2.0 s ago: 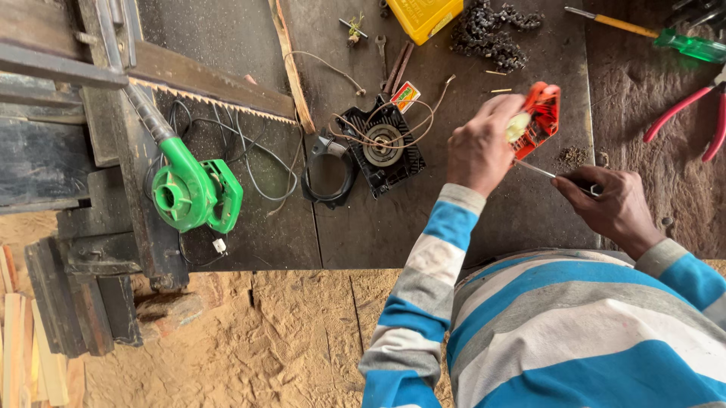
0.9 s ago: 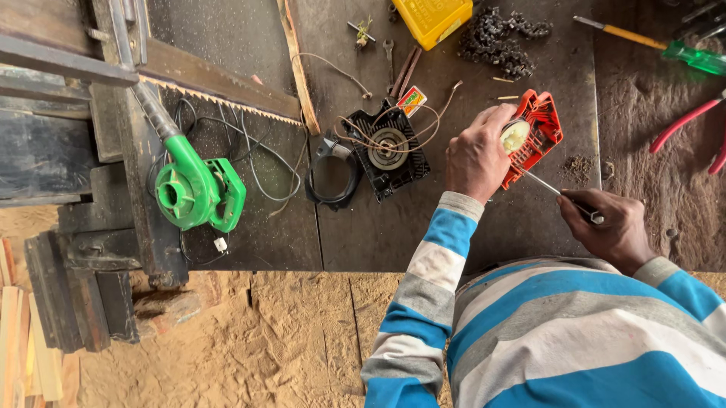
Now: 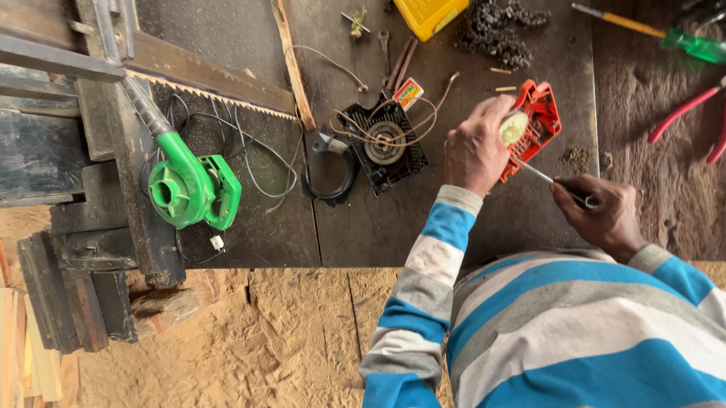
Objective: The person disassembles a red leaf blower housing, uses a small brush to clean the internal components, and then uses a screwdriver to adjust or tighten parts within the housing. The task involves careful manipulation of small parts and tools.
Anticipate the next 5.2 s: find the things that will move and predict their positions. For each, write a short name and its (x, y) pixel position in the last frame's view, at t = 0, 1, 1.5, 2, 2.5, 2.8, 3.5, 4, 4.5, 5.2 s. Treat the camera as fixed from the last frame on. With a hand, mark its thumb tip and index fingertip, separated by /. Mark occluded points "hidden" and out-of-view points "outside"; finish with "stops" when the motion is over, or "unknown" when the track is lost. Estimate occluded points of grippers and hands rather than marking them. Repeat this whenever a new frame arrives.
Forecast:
orange plastic starter housing: (528, 125) (523, 129) (525, 129) (523, 134) (537, 121) (552, 114) (546, 127) (534, 124) (534, 129) (534, 131)
metal socket wrench screwdriver: (554, 182) (553, 186) (552, 182) (557, 181) (555, 177) (563, 172) (568, 182) (573, 171) (566, 180) (577, 175)
left hand: (504, 121)/(511, 100) (495, 125)/(505, 105) (499, 126)/(505, 103) (505, 127)/(506, 104) (512, 134)/(525, 103) (525, 142)/(540, 110) (523, 130)/(534, 105) (511, 126)/(521, 105) stops
right hand: (556, 192)/(561, 184) (557, 194)/(561, 193) (555, 194)/(560, 189) (563, 184)/(565, 176) (558, 185)/(561, 182) (560, 179)/(565, 176) (565, 182)/(572, 176) (576, 178)/(582, 173) (566, 186)/(570, 181) (578, 180)/(586, 178)

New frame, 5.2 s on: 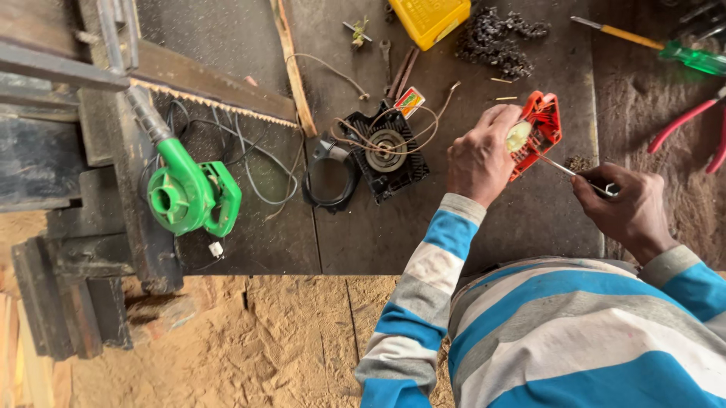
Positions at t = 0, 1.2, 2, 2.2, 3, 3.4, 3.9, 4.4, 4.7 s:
orange plastic starter housing: (532, 133) (532, 133) (554, 127) (558, 128) (570, 124) (564, 129) stops
metal socket wrench screwdriver: (576, 176) (593, 174) (591, 162) (595, 165) (620, 160) (614, 164) (617, 161) (605, 161) (605, 157)
left hand: (514, 129)/(517, 108) (508, 137)/(517, 110) (523, 137)/(540, 103) (521, 134)/(538, 104) (535, 128)/(551, 99) (530, 133)/(548, 101) (525, 134)/(541, 102) stops
right hand: (578, 180)/(585, 178) (599, 179)/(603, 185) (597, 167)/(601, 166) (599, 171)/(604, 168) (627, 173)/(629, 168) (617, 170)/(621, 167) (624, 179)/(622, 164) (614, 185)/(609, 166) (613, 178)/(608, 162)

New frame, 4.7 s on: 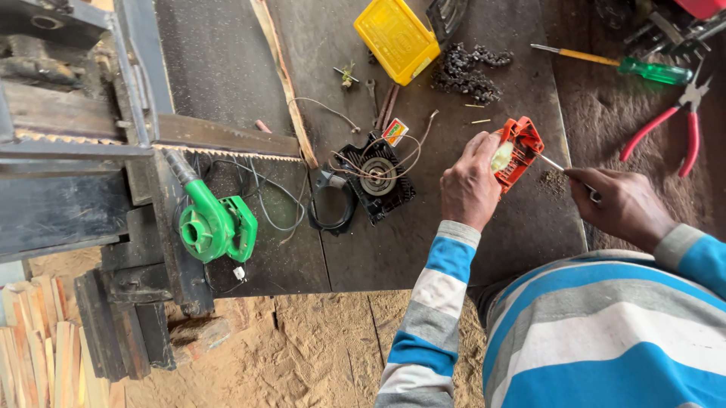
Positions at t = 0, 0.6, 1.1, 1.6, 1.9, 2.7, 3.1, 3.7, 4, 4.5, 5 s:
right hand: (574, 191)/(569, 176) (581, 170)/(577, 165) (572, 181)/(567, 166) (583, 168)/(579, 164) (587, 176)/(585, 166) (586, 191)/(562, 164) (602, 195)/(564, 162) (596, 191)/(564, 161) stops

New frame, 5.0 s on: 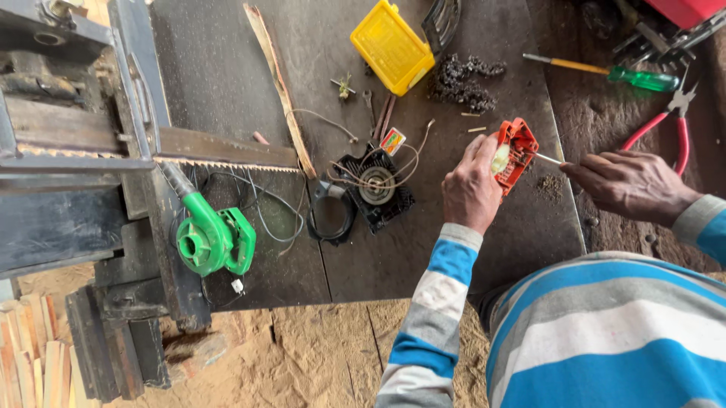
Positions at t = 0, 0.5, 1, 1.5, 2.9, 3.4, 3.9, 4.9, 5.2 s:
orange plastic starter housing: (513, 153) (515, 151) (515, 151) (515, 151) (529, 142) (530, 144) stops
metal socket wrench screwdriver: (566, 165) (556, 162) (574, 163) (555, 169) (591, 166) (575, 167) (573, 159) (561, 164) (567, 162)
left hand: (492, 161)/(495, 134) (492, 161)/(496, 136) (493, 159)/(498, 133) (496, 159)/(498, 133) (514, 153)/(512, 129) (513, 152)/(512, 129) (500, 152)/(508, 128) (512, 155)/(512, 131) (508, 154)/(511, 131)
right hand: (594, 182)/(559, 160) (569, 187)/(557, 165) (575, 158)/(573, 166) (563, 181)/(559, 170) (598, 178)/(597, 165) (579, 177)/(579, 168) (582, 179)/(576, 163) (567, 179)/(568, 168) (571, 176)/(572, 165)

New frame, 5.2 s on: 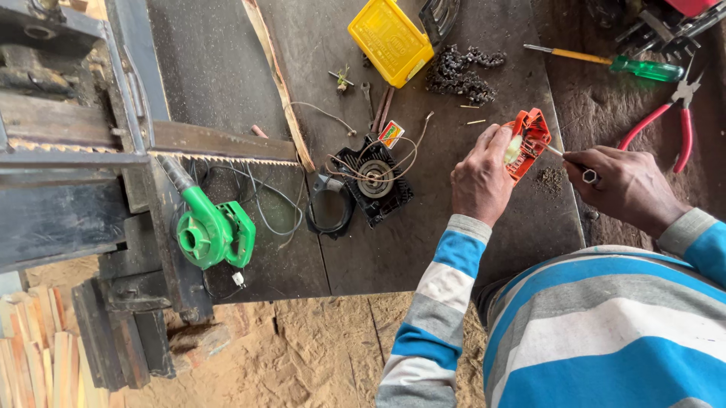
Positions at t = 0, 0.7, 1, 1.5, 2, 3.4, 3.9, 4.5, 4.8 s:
orange plastic starter housing: (524, 144) (527, 140) (528, 141) (537, 145) (537, 143) stops
metal socket wrench screwdriver: (566, 158) (570, 156) (571, 158) (581, 157) (585, 162) (587, 165) stops
left hand: (506, 150)/(508, 126) (508, 148)/(514, 122) (511, 147)/(516, 122) (509, 145)/(518, 123) (514, 148)/(522, 122) (516, 145)/(528, 119) stops
right hand: (570, 172)/(571, 160) (575, 165)/(574, 155) (574, 166)/(572, 156) (583, 170)/(585, 159) (593, 177)/(594, 164) (591, 174)/(599, 169) stops

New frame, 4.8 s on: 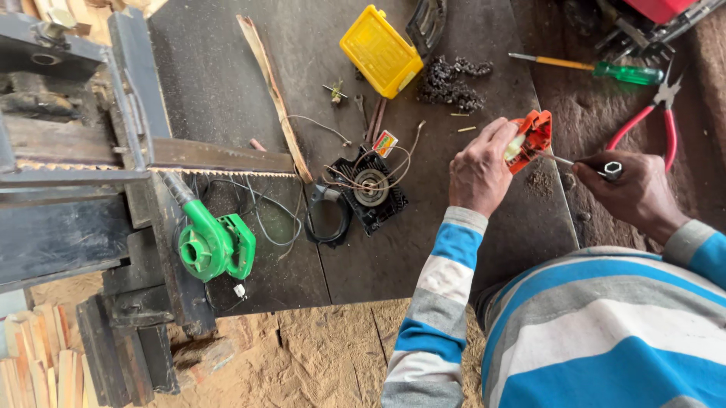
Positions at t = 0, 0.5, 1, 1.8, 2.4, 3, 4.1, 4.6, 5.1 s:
orange plastic starter housing: (526, 141) (528, 140) (528, 139) (527, 139) (529, 140) (529, 144) (512, 139) (486, 125) (416, 180)
metal socket wrench screwdriver: (576, 164) (575, 167) (573, 163) (573, 164) (572, 169) (571, 174) (591, 176) (577, 163) (601, 126)
left hand: (505, 144)/(516, 122) (505, 144)/(513, 120) (509, 143)/(514, 121) (502, 145)/(515, 123) (506, 145)/(517, 122) (507, 146)/(519, 125) (516, 170)/(534, 144) (462, 168)/(474, 130) (391, 202)/(382, 174)
right hand: (579, 169)/(584, 163) (576, 172)/(581, 165) (576, 171)/(583, 165) (576, 173)/(579, 167) (574, 175)/(581, 169) (574, 178)/(579, 171) (592, 179)/(595, 172) (589, 170)/(587, 165) (623, 163)/(634, 135)

